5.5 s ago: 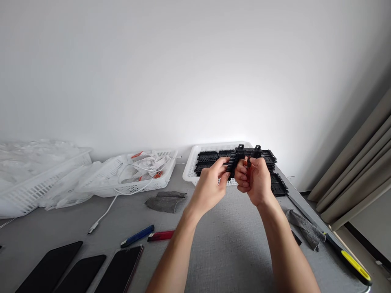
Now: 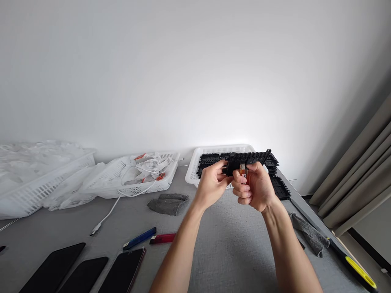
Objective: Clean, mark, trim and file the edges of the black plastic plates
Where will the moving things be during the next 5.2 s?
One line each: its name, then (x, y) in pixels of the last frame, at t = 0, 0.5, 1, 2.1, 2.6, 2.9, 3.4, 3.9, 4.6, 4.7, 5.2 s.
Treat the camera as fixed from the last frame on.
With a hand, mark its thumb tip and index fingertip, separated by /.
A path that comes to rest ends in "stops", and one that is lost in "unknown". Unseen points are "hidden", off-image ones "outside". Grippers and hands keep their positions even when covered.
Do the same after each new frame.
black plastic plate: (247, 160) (235, 154) (243, 155) (246, 158) (250, 159) (245, 158) (235, 155) (231, 160) (236, 155) stops
orange lighter: (243, 175) (273, 163) (271, 161) (252, 171) (256, 173) (260, 168) (263, 162) (266, 162) (265, 162) (266, 162) (263, 159)
left hand: (235, 178)/(237, 168) (233, 171)/(226, 160) (233, 169)/(229, 154) (235, 173)/(237, 160) (236, 175)/(241, 161) (235, 173)/(236, 160) (232, 168)/(228, 157) (223, 163)/(221, 158) (223, 162)/(223, 157) (229, 166)/(226, 158) (225, 165)/(221, 159)
right hand: (246, 167)/(247, 180) (276, 150)/(269, 165) (257, 153)/(265, 168) (254, 159)/(254, 177) (255, 163)/(255, 175) (261, 155)/(257, 171) (250, 158)/(252, 163) (255, 154)/(247, 157) (254, 155)/(257, 159) (253, 155)/(258, 160) (257, 154)/(256, 162)

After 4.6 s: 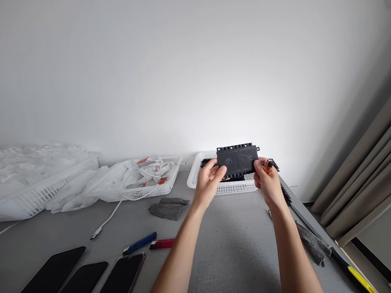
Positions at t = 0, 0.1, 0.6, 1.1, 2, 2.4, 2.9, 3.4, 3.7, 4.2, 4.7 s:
orange lighter: (266, 167) (266, 167) (263, 164) (268, 166) (238, 184) (238, 185) (252, 177) (254, 178) (256, 176) (261, 174) (264, 165)
left hand: (225, 167)/(225, 161) (230, 171)/(228, 162) (226, 169)/(223, 164) (227, 170)/(224, 164) (229, 170)/(227, 164) (229, 170)/(230, 163) (227, 168)/(223, 162) (227, 169)/(224, 165) (225, 168)/(222, 163) (222, 167)/(221, 165) (216, 162)/(214, 154)
right hand: (254, 160)/(258, 164) (254, 160)/(258, 165) (257, 159)/(257, 167) (256, 161)/(259, 164) (235, 173)/(237, 185) (234, 174)/(236, 185) (251, 166)/(252, 178) (251, 169)/(252, 177) (256, 161)/(254, 177) (259, 158)/(260, 170) (252, 165)/(262, 170)

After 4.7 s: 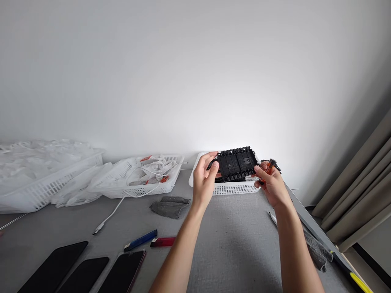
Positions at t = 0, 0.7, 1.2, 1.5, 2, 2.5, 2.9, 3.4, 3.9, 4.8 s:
black plastic plate: (236, 164) (239, 173) (242, 163) (231, 165) (227, 160) (228, 162) (229, 163) (231, 164) (229, 164) (227, 179)
orange lighter: (266, 167) (268, 167) (278, 169) (274, 175) (288, 216) (284, 227) stops
metal file with black and yellow handle: (334, 256) (334, 256) (334, 256) (334, 256) (334, 256) (334, 256) (325, 245) (329, 254) (316, 237) (260, 168)
left hand: (219, 162)/(217, 154) (222, 174)/(223, 171) (241, 184)/(237, 163) (229, 168)/(224, 159) (226, 166)/(220, 158) (226, 167)/(220, 157) (227, 167)/(221, 158) (229, 168)/(222, 158) (229, 174)/(224, 167) (215, 162)/(217, 159)
right hand: (255, 166)/(264, 171) (255, 166)/(264, 171) (260, 163)/(272, 169) (262, 179)/(269, 177) (289, 218)/(284, 214) (299, 220)/(296, 217) (324, 242)/(321, 244) (333, 259)/(332, 255) unknown

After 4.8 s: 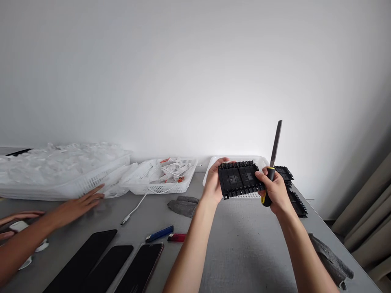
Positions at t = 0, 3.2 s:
black plastic plate: (240, 179) (261, 167)
metal file with black and yellow handle: (272, 165) (311, 162)
left hand: (229, 163)/(230, 160) (242, 177)/(218, 150)
right hand: (256, 172)/(266, 177) (283, 162)/(288, 170)

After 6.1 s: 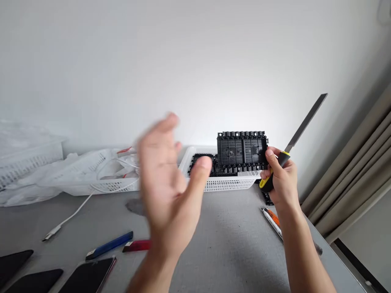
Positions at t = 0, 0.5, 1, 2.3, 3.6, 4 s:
black plastic plate: (242, 152) (238, 154) (231, 154) (229, 159) (225, 159) (239, 166)
metal file with black and yellow handle: (290, 146) (285, 147) (253, 152) (248, 160) (261, 156) (264, 147)
right hand: (267, 150)/(267, 152) (263, 152)/(261, 154) (262, 163)/(257, 169) (258, 164)/(255, 169) (265, 159)/(261, 167) (258, 154)/(257, 161)

